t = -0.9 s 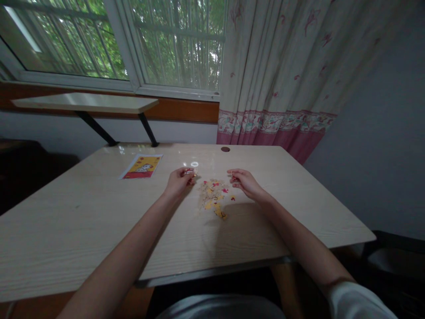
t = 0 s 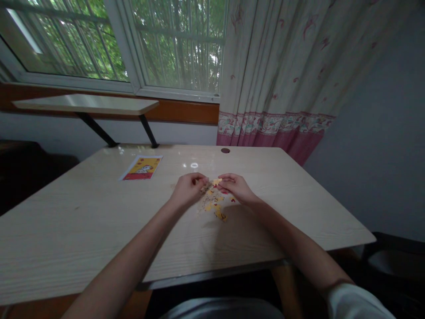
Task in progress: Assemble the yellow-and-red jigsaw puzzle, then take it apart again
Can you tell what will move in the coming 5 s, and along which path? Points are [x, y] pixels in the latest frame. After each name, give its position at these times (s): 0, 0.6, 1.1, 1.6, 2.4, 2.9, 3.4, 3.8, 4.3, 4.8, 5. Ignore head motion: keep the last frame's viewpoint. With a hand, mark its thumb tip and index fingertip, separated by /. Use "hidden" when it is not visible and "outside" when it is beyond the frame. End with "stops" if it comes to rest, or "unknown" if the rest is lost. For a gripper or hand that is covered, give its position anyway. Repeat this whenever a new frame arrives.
left hand: [207, 180]/[206, 182] [186, 190]/[176, 194] [190, 175]/[189, 176] [184, 180]/[182, 180] [176, 188]/[172, 188] [203, 184]/[203, 185] [208, 181]/[207, 183] [193, 181]/[193, 183] [204, 193]/[208, 187] [201, 183]/[204, 185] [200, 186]/[201, 191]
right hand: [219, 183]/[219, 179] [205, 180]/[202, 176] [194, 178]/[193, 177] [198, 178]/[198, 179] [212, 194]/[211, 190] [217, 180]/[216, 181] [213, 176]/[213, 179] [226, 174]/[225, 177] [214, 186]/[210, 182] [213, 187]/[211, 186] [216, 182]/[214, 185]

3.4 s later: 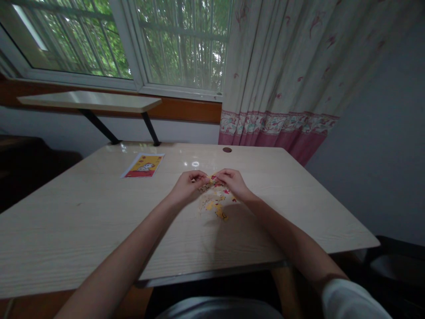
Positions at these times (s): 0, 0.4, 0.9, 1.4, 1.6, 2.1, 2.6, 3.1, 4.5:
yellow-and-red jigsaw puzzle pieces: [215, 195] [215, 195] [215, 196] [215, 196] [214, 196] [212, 195] [215, 195] [216, 194] [200, 192]
left hand: [209, 180]/[208, 182] [195, 180]/[194, 181] [205, 192]/[209, 186] [203, 182]/[206, 184] [202, 185]/[203, 190] [208, 206]/[208, 195] [200, 200]/[204, 199] [209, 195]/[207, 199] [199, 203]/[196, 181]
right hand: [215, 175]/[215, 178] [228, 173]/[226, 177] [215, 185]/[212, 181] [214, 186]/[212, 185] [218, 181]/[215, 184] [216, 207]/[210, 196] [220, 185]/[220, 187] [230, 188]/[231, 188] [200, 206]/[200, 178]

